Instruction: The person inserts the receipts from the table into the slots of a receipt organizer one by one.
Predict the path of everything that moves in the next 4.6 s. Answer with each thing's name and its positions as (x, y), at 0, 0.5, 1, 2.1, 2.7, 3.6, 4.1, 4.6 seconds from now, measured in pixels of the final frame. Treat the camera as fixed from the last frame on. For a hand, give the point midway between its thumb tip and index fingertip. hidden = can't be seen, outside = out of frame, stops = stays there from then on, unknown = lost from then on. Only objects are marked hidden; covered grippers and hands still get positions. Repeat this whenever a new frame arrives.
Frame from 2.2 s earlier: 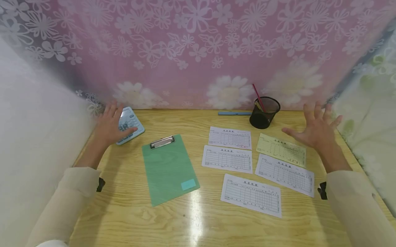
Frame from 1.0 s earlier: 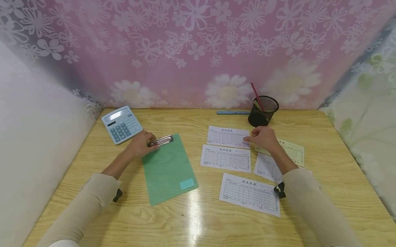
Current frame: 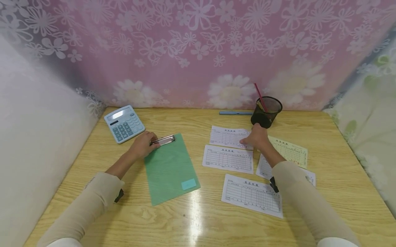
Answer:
white paper receipt: (231, 137) (232, 137) (232, 134) (211, 129) (181, 157) (171, 155) (170, 153) (169, 151)
right hand: (251, 135) (252, 135) (246, 133) (231, 134) (203, 154) (192, 155) (192, 153) (190, 152)

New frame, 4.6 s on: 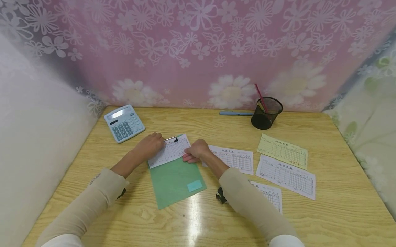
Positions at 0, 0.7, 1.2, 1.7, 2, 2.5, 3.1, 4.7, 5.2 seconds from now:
yellow paper receipt: (283, 151) (283, 151) (283, 151) (283, 151) (283, 151) (283, 151) (286, 151) hidden (296, 146)
right hand: (190, 152) (191, 154) (214, 152) (260, 141) (284, 142) (300, 149) (301, 153) unknown

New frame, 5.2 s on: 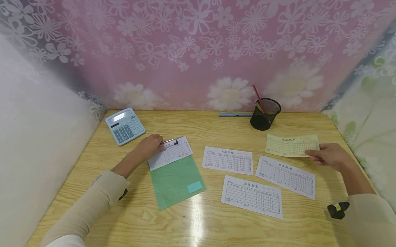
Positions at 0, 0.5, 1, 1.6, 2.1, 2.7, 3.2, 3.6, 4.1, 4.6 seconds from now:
yellow paper receipt: (293, 145) (279, 142) (241, 137) (188, 152) (173, 159) (168, 156) stops
right hand: (309, 153) (304, 152) (265, 146) (212, 152) (196, 156) (192, 156) (190, 154) (190, 153) (191, 154) (204, 151)

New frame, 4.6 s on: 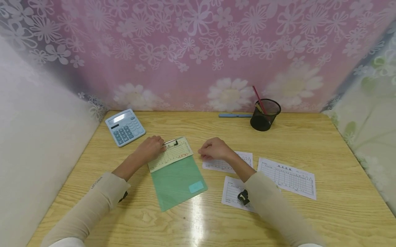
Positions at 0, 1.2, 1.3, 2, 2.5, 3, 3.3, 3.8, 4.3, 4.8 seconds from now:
white paper receipt: (224, 165) (228, 161) (229, 161) (230, 154) (233, 151) (227, 149) (214, 146) (187, 157) (174, 158) (169, 159)
right hand: (204, 152) (249, 159) (249, 158) (253, 153) (253, 147) (250, 147) (239, 146) (212, 152) (198, 154) (194, 156)

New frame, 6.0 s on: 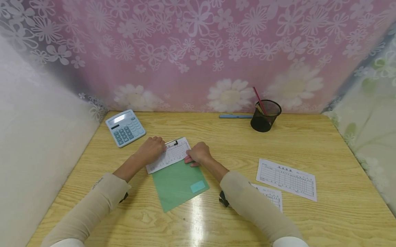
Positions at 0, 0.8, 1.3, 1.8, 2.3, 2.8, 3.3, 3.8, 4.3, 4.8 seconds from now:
white paper receipt: (286, 179) (286, 179) (286, 179) (286, 179) (286, 179) (289, 178) (290, 175) (291, 171) (288, 167) (280, 163)
right hand: (193, 153) (199, 153) (233, 148) (279, 153) (301, 171) (302, 178) (303, 174) (306, 165) (305, 162) (302, 163)

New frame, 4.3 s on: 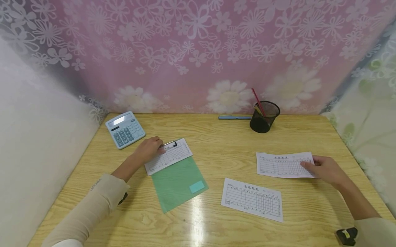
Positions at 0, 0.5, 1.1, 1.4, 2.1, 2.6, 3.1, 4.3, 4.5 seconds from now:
white paper receipt: (285, 165) (278, 162) (247, 147) (219, 144) (178, 158) (170, 160) (169, 159) stops
right hand: (304, 162) (301, 163) (273, 150) (245, 146) (202, 155) (194, 157) (192, 158) (191, 155) (191, 154)

